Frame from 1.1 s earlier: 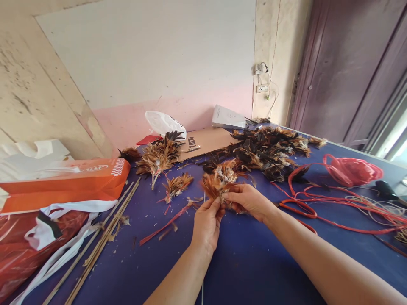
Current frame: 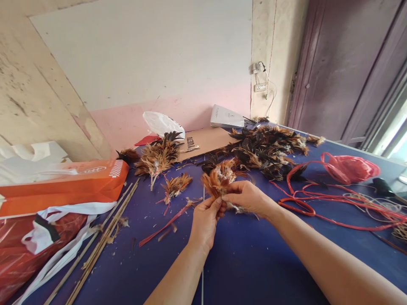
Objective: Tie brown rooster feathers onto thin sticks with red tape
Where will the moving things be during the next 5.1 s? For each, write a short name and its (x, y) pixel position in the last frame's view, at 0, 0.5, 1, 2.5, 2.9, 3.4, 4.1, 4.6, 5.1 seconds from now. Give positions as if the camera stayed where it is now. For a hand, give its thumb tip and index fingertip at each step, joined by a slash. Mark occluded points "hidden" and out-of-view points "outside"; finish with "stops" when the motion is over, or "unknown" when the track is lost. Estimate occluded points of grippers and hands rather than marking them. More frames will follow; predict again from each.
small bunch of brown rooster feathers: (214, 186) (210, 185) (205, 186) (229, 192) (217, 189) (215, 185) (208, 187) (206, 185) (203, 183)
left hand: (224, 199)/(226, 201) (221, 197)/(222, 200) (216, 195)/(216, 195) (234, 200)/(236, 198) (223, 197)/(225, 196) (224, 197)/(226, 196) (217, 196)/(218, 194) (215, 194)/(216, 191) (211, 193)/(212, 190)
right hand: (225, 197)/(221, 198) (230, 189)/(229, 191) (253, 179)/(252, 183) (242, 184)/(240, 184) (249, 170)/(251, 170) (235, 182)/(237, 182) (232, 200)/(231, 201) (223, 197)/(219, 193) (223, 195)/(220, 191)

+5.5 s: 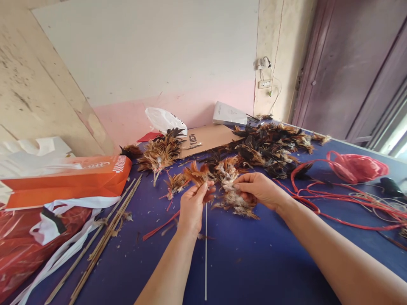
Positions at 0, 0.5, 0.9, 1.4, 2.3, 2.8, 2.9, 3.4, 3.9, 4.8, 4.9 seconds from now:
small bunch of brown rooster feathers: (198, 175) (229, 186) (222, 184) (218, 179) (222, 183) (211, 182) (210, 183) (219, 183) (213, 184) (177, 193) (178, 192)
left hand: (210, 185)/(211, 183) (231, 200)/(235, 201) (229, 197)/(230, 201) (224, 191)/(225, 192) (229, 196)/(232, 201) (221, 192)/(223, 192) (220, 192)/(221, 191) (228, 196)/(229, 199) (222, 193)/(224, 193) (185, 208)/(179, 217) (185, 207)/(182, 215)
right hand: (234, 187)/(234, 188) (238, 201)/(236, 203) (237, 183)/(235, 182) (225, 192)/(225, 190) (225, 192)/(225, 190) (224, 195)/(223, 186) (225, 200)/(223, 186) (226, 192)/(228, 197) (224, 201)/(220, 188) (224, 202)/(220, 190) (224, 203)/(220, 194)

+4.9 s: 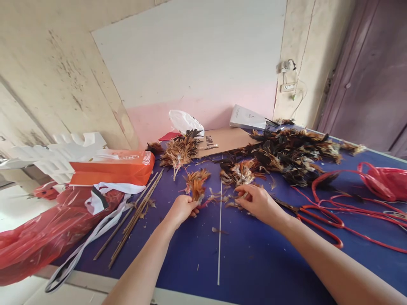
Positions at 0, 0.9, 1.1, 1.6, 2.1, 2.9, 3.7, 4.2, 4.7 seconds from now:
small bunch of brown rooster feathers: (196, 186) (199, 179) (212, 182) (221, 184) (224, 184) (215, 189) (210, 180) (223, 189) (230, 194)
short red tape strip: (205, 202) (209, 181) (221, 185) (232, 191) (232, 196) (243, 190) (235, 183) (239, 189) (242, 184)
long red tape strip: hidden hidden hidden hidden hidden (228, 203) (211, 224) stops
left hand: (202, 201)/(199, 207) (208, 189)/(211, 191) (216, 193)/(220, 192) (228, 196)/(231, 196) (229, 197)/(234, 199) (217, 202)/(219, 206) (216, 191)/(221, 191) (226, 199)/(229, 204) (233, 209)/(234, 216)
right hand: (239, 201)/(235, 192) (236, 199)/(234, 202) (232, 199)/(230, 200) (234, 194)/(233, 197) (235, 200)/(233, 202) (272, 174)/(272, 171) (252, 176)/(255, 180) (242, 184)/(244, 189) (241, 185)/(243, 190)

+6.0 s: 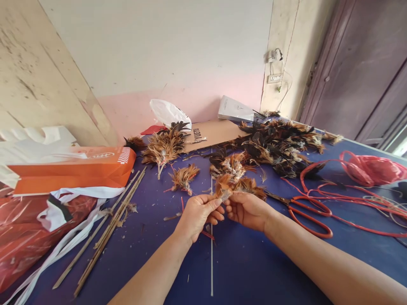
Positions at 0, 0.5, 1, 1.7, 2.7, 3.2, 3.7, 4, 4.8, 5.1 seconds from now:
small bunch of brown rooster feathers: (225, 188) (230, 188) (236, 189) (220, 187) (225, 185) (230, 187) (227, 188) (225, 185) (222, 182) (226, 185)
left hand: (222, 199)/(223, 205) (225, 208)/(226, 218) (231, 204)/(235, 217) (221, 196)/(223, 203) (220, 197)/(222, 197) (223, 199)/(226, 197) (223, 203)/(225, 206) (225, 200)/(227, 207) (222, 196)/(223, 208) (221, 196)/(226, 206)
right hand: (227, 197)/(228, 199) (222, 205)/(222, 211) (230, 193)/(233, 196) (222, 196)/(224, 198) (225, 199)/(217, 201) (225, 192)/(228, 199) (225, 196)/(225, 199) (224, 194)/(226, 200) (228, 202)/(225, 210) (227, 208)/(225, 218)

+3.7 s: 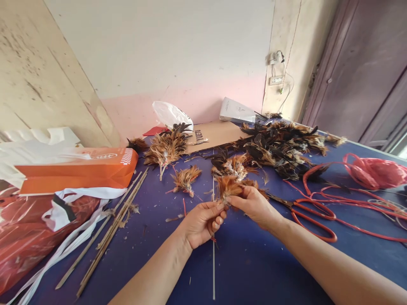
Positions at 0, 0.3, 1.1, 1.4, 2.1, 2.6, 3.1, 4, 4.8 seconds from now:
small bunch of brown rooster feathers: (229, 190) (227, 186) (224, 184) (228, 187) (228, 208) (228, 200) (228, 198) (222, 198) (222, 199)
short red tape strip: hidden hidden hidden hidden hidden (229, 206) (233, 205) (218, 202) (223, 203)
left hand: (225, 205)/(227, 208) (227, 202)/(228, 209) (224, 198)/(225, 210) (224, 198)/(228, 208) (229, 209)/(230, 224) (229, 211)/(231, 220) (232, 210)/(234, 220) (218, 196)/(218, 196) (224, 199)/(220, 201)
right hand: (227, 198)/(227, 201) (226, 196)/(228, 202) (230, 204)/(227, 213) (229, 210)/(227, 220) (229, 202)/(229, 210) (232, 193)/(230, 199) (233, 190)/(229, 194) (228, 198)/(225, 202) (230, 198)/(227, 207)

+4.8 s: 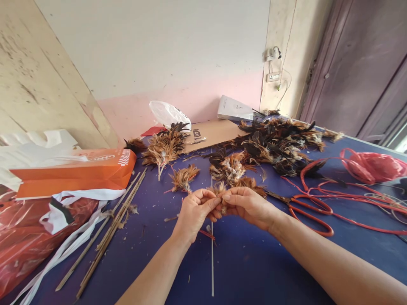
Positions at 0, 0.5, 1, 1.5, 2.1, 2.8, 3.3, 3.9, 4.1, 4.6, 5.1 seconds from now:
short red tape strip: (220, 201) (216, 202) (212, 198) (214, 198) (210, 198) (215, 199) (219, 200) (214, 198) (217, 197) (211, 194) (215, 197)
left hand: (221, 197)/(217, 200) (226, 206)/(226, 205) (219, 199)/(217, 203) (220, 200)/(218, 205) (218, 201)/(212, 200) (217, 203)/(224, 200) (217, 201)/(220, 201) (214, 195)/(211, 198) (214, 195)/(211, 198) (208, 192)/(208, 193) (211, 195)/(209, 198)
right hand: (227, 196)/(225, 205) (225, 200)/(225, 207) (223, 197)/(224, 197) (224, 197)/(226, 205) (225, 202)/(227, 206) (223, 200)/(217, 200) (224, 200)/(221, 202) (232, 194)/(230, 194) (228, 194)/(227, 197) (225, 191)/(229, 198) (229, 186)/(230, 192)

